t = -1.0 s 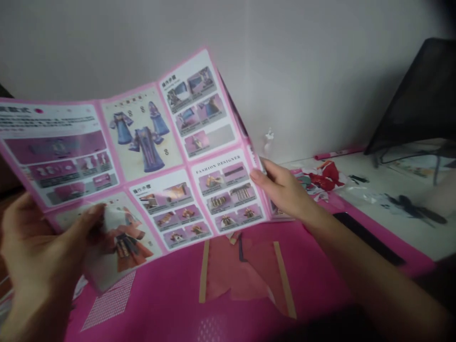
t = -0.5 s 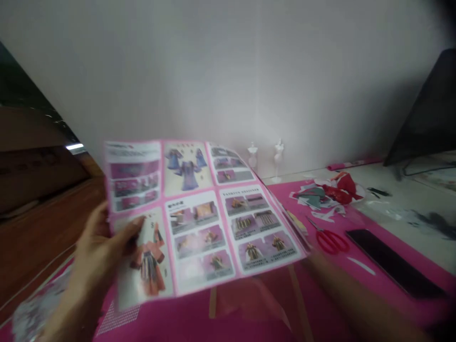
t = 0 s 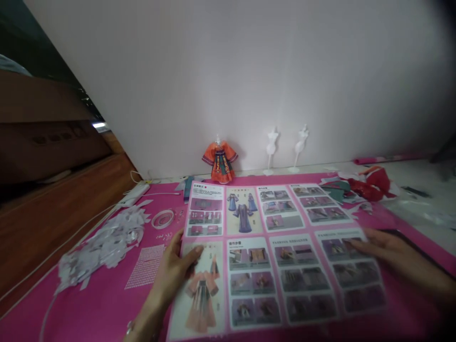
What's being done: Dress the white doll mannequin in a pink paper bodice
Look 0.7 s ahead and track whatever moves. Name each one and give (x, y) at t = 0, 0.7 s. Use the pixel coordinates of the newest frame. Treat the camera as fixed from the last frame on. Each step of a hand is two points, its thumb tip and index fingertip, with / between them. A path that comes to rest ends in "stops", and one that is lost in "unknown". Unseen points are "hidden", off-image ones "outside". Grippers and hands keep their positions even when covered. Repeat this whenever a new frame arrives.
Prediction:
pink folding instruction sheet: (267, 242) (265, 210)
left hand: (203, 243)/(194, 228) (197, 223)/(199, 219)
right hand: (354, 244)/(346, 239) (337, 209)/(336, 204)

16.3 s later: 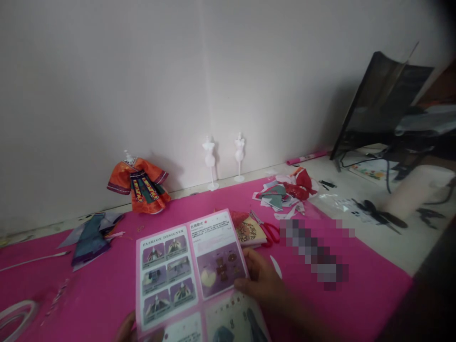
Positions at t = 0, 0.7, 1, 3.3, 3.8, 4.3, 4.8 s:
pink folding instruction sheet: (198, 294) (210, 310) (212, 324) (217, 319) (223, 315) (226, 325) (226, 336)
right hand: (234, 287)/(233, 265) (237, 311)/(226, 277) (249, 264)/(238, 265) (251, 265)/(243, 266) (256, 264)/(243, 258) (258, 262)/(246, 257) (259, 259)/(251, 256)

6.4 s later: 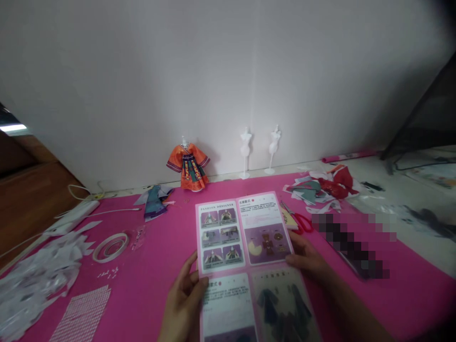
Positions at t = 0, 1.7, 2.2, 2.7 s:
pink folding instruction sheet: (248, 268) (247, 271) (262, 299) (200, 311)
left hand: (210, 273)/(199, 252) (207, 270)/(200, 253) (213, 304)/(213, 285) (177, 303)/(178, 319)
right hand: (288, 259)/(270, 235) (290, 241)/(274, 237) unknown

